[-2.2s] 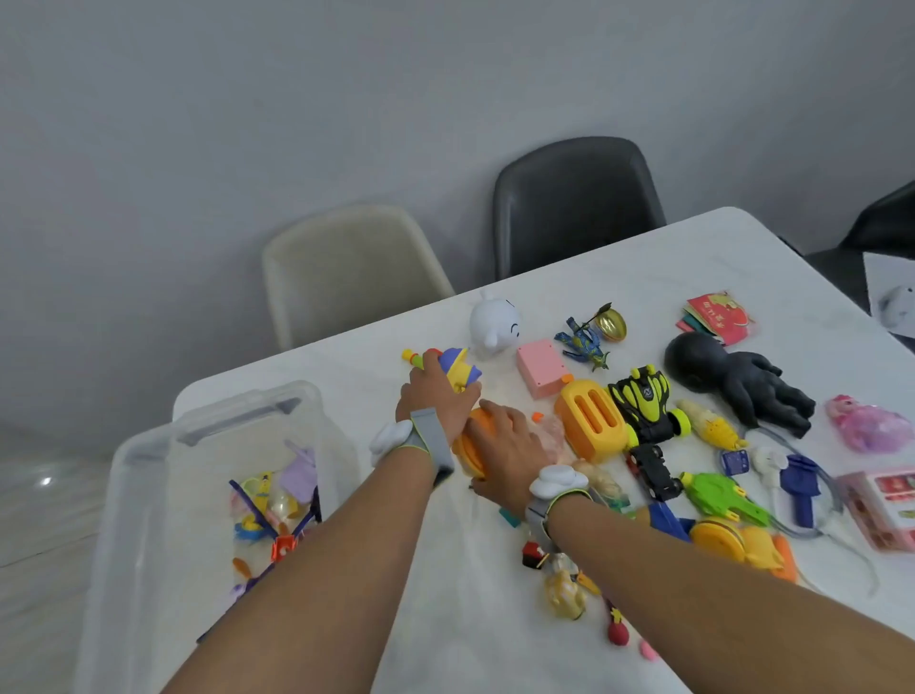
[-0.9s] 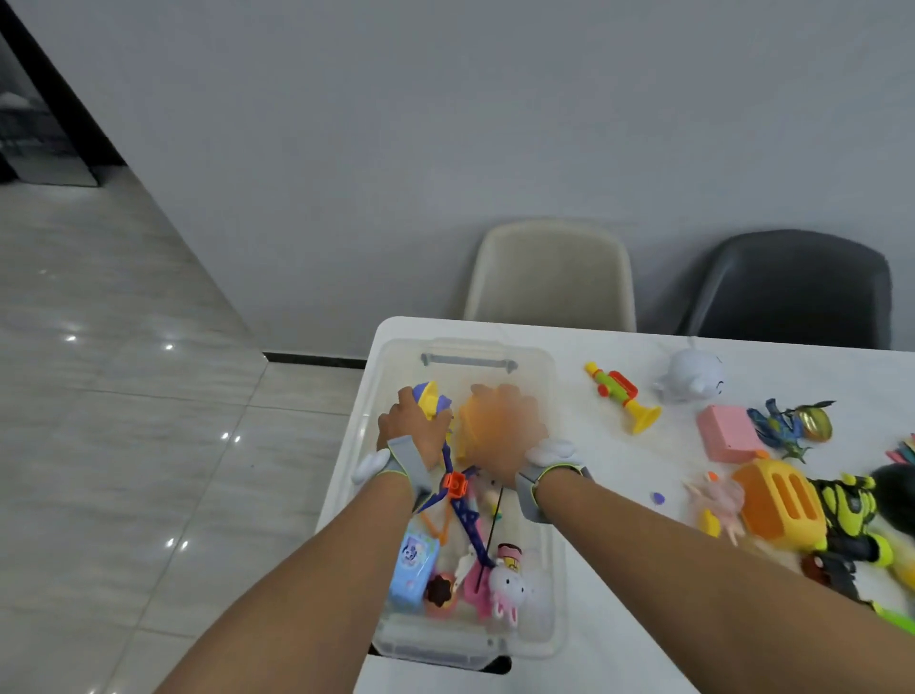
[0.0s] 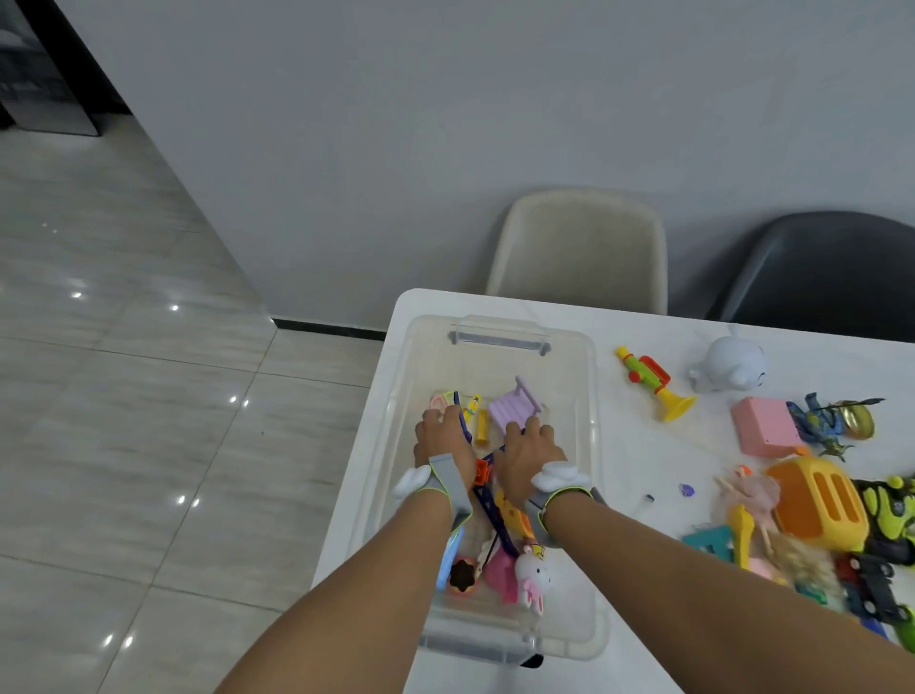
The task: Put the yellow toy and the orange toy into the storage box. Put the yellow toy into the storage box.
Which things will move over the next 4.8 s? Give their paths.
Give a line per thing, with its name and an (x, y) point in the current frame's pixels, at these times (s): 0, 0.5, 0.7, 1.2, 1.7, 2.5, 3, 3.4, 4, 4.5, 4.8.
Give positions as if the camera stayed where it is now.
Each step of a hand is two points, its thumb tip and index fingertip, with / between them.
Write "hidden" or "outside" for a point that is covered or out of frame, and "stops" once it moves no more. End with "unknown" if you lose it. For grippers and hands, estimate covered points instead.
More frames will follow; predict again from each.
yellow and green toy trumpet: (653, 382) (653, 382) (653, 382) (653, 382) (653, 382) (653, 382) (661, 381) (663, 385) (695, 375) (678, 355) (573, 370)
tiny orange piece: (743, 469) (743, 469) (743, 469) (743, 469) (743, 469) hidden hidden hidden (736, 410) (715, 395) (626, 410)
left hand: (458, 440)/(459, 411) (552, 387)/(552, 361) (639, 391)/(638, 362) (693, 504)/(679, 476) (671, 515)/(651, 494) (694, 428)/(679, 421) (683, 404)/(672, 387) (676, 403)/(664, 387) (712, 396)/(697, 377) (698, 388)/(691, 366) (584, 407)/(579, 382)
right hand: (501, 448)/(513, 436) (595, 409)/(574, 382) (688, 435)/(660, 407) (762, 505)/(750, 493) (709, 501)/(697, 481) (756, 440)/(764, 448) (762, 469)/(750, 468) (739, 467)/(733, 476) (744, 423)/(744, 437) (733, 395)/(735, 415) (641, 410)/(648, 429)

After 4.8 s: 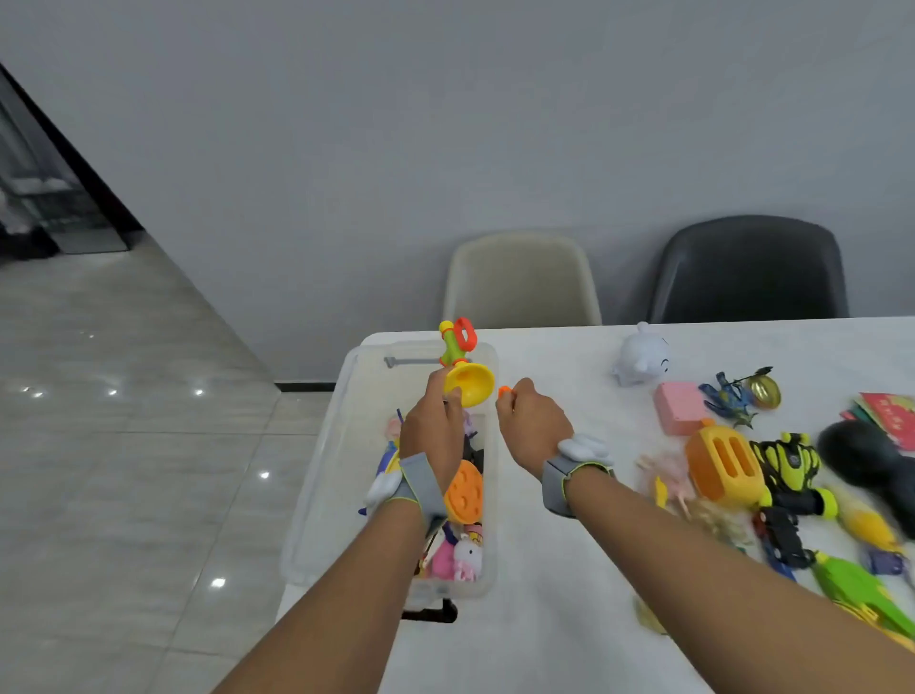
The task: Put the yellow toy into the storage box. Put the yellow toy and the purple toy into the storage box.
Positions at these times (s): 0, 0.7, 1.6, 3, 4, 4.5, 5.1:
yellow and green toy trumpet: (462, 365) (426, 472) (437, 485) stops
red and black figurine: (640, 553) (640, 553) hidden hidden (589, 527) (586, 511) (576, 408)
small golden yellow toy: (649, 615) hidden hidden hidden hidden hidden (588, 458)
left hand: (454, 386)/(453, 369) (401, 503)/(407, 481) (504, 449)/(509, 436) (646, 580)/(621, 524) (596, 540)/(591, 510) (592, 525)/(588, 494) (582, 421)/(585, 390)
right hand: (507, 386)/(521, 403) (439, 524)/(448, 522) (529, 467)/(529, 455) (669, 588)/(661, 558) (674, 556)/(657, 544) (654, 544)/(653, 559) (601, 435)/(599, 442)

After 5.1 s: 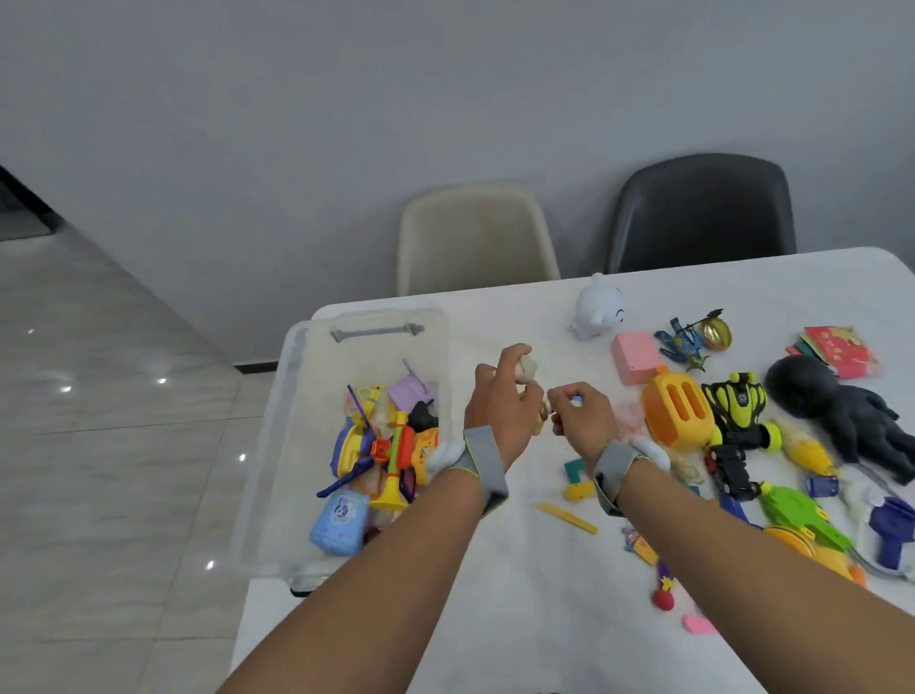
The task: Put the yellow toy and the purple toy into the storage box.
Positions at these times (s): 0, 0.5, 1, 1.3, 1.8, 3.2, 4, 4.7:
red and black figurine: (525, 371) hidden hidden hidden (398, 525) stops
small golden yellow toy: (539, 421) (453, 487) (380, 544) hidden hidden hidden hidden hidden
thin yellow stick: (568, 518) hidden hidden hidden hidden (574, 544) hidden hidden
yellow toy cheese wedge: (645, 550) (645, 550) (645, 550) (645, 550) (645, 550) (645, 550) (641, 535) (602, 523)
purple and red toy: (663, 587) (663, 587) (663, 587) (663, 587) (663, 587) (663, 587) (660, 578) (652, 510)
left hand: (530, 384)/(532, 351) (384, 430)/(386, 399) (385, 510)/(394, 501) (384, 535)/(395, 517) (396, 443)/(409, 424) (569, 528)/(572, 524) (658, 550)/(639, 511) (614, 534)/(592, 501)
right hand: (553, 396)/(552, 402) (401, 424)/(398, 421) (412, 506)/(400, 503) (409, 512)/(404, 508) (413, 434)/(416, 431) (654, 608)/(684, 579) (676, 588)/(672, 567) (650, 509)/(656, 500)

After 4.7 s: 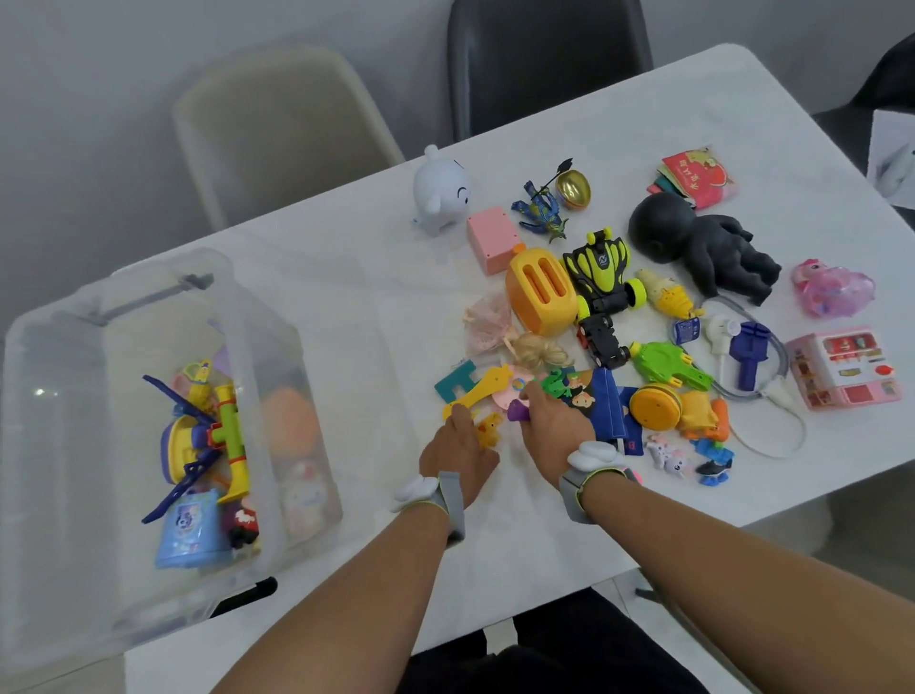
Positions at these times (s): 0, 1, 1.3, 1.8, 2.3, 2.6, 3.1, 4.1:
flat yellow toy spoon: (480, 389) (468, 379) (446, 386) (447, 398) (447, 408) (435, 412) (413, 413) (341, 294)
purple and red toy: (519, 412) (514, 387) (521, 372) (523, 405) (508, 406) (505, 405) (449, 394) (372, 327)
teal F-shaped block: (456, 381) (456, 381) (456, 381) (456, 381) (456, 381) (456, 381) (437, 392) (358, 314)
left hand: (491, 444)/(465, 417) (468, 401)/(452, 404) (446, 408)/(430, 414) (447, 416)/(433, 423) (446, 431)/(432, 438) (436, 435)/(422, 442) (415, 439)/(400, 447) (343, 325)/(328, 339)
right hand: (520, 409)/(527, 396) (498, 414)/(533, 377) (518, 382)/(529, 365) (516, 415)/(528, 399) (505, 415)/(513, 393) (505, 408)/(513, 398) (447, 410)/(459, 369) (356, 331)/(379, 331)

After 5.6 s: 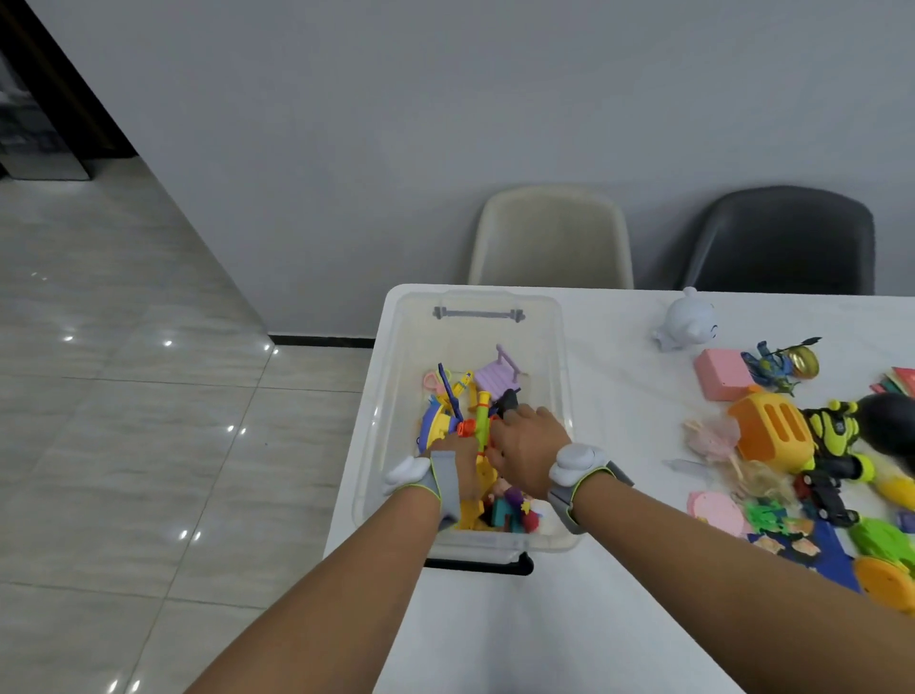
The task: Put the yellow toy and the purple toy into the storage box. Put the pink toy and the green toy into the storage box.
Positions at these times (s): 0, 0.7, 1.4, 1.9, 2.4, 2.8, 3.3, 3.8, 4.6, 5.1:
flat yellow toy spoon: (470, 508) (475, 486) stops
round pink toy: (716, 512) (716, 512) (716, 512) (716, 512) (716, 512) (717, 512) hidden hidden (709, 512) (665, 538)
small green plastic toy: (766, 515) (766, 515) (766, 515) (766, 515) (766, 515) (766, 515) (771, 515) (760, 514) (703, 521) (665, 539)
blonde doll in pink dress: (732, 458) (732, 458) (732, 458) (732, 458) (732, 458) (732, 458) (732, 458) (732, 458) (720, 460) (716, 477)
left hand: (477, 479)/(471, 458) (687, 446)/(697, 412) (717, 555)/(694, 529) (702, 546)/(691, 536) (718, 530)/(713, 512) (705, 516)/(698, 501) (767, 521)/(746, 504) (754, 519)/(747, 514) (709, 528)/(670, 485) (669, 551)/(644, 518)
right hand: (490, 450)/(503, 439) (749, 435)/(735, 421) (802, 577)/(793, 568) (758, 582)/(748, 556) (752, 558)/(753, 552) (757, 544)/(755, 540) (759, 544)/(760, 542) (786, 539)/(777, 546) (722, 527)/(737, 500) (684, 554)/(700, 546)

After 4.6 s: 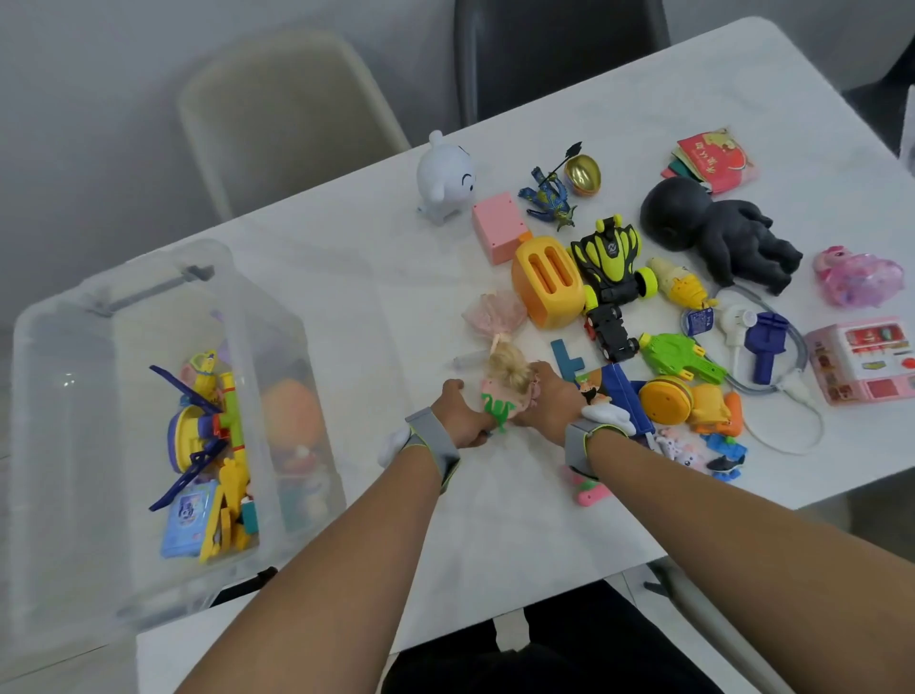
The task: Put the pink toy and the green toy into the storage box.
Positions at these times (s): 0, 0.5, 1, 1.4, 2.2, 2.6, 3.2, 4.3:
round pink toy: (503, 396) (469, 442) (469, 444) (474, 444) (474, 444) (473, 443) (453, 410) (50, 276)
small green plastic toy: (497, 409) (466, 443) (456, 445) (463, 439) (442, 434) (446, 428) (430, 383) outside
blonde doll in pink dress: (500, 338) (497, 361) (522, 335) (512, 337) stops
clear toy syringe: (470, 362) (470, 362) (470, 362) (470, 362) (493, 399) (485, 394) (473, 387) (119, 283)
thin pink stick: hidden hidden (498, 386) (498, 386) (498, 386) (496, 383) hidden (107, 352)
left hand: (494, 421)/(462, 384) (464, 459)/(441, 431) (450, 456)/(439, 424) (455, 447)/(445, 420) (438, 443)/(421, 433) (446, 434)/(417, 439) (442, 402)/(444, 409) outside
right hand: (507, 413)/(527, 372) (475, 458)/(499, 436) (540, 373)/(551, 377) (474, 372)/(481, 357) (481, 409)/(492, 420) (486, 400)/(475, 417) (485, 372)/(479, 387) (73, 291)/(123, 314)

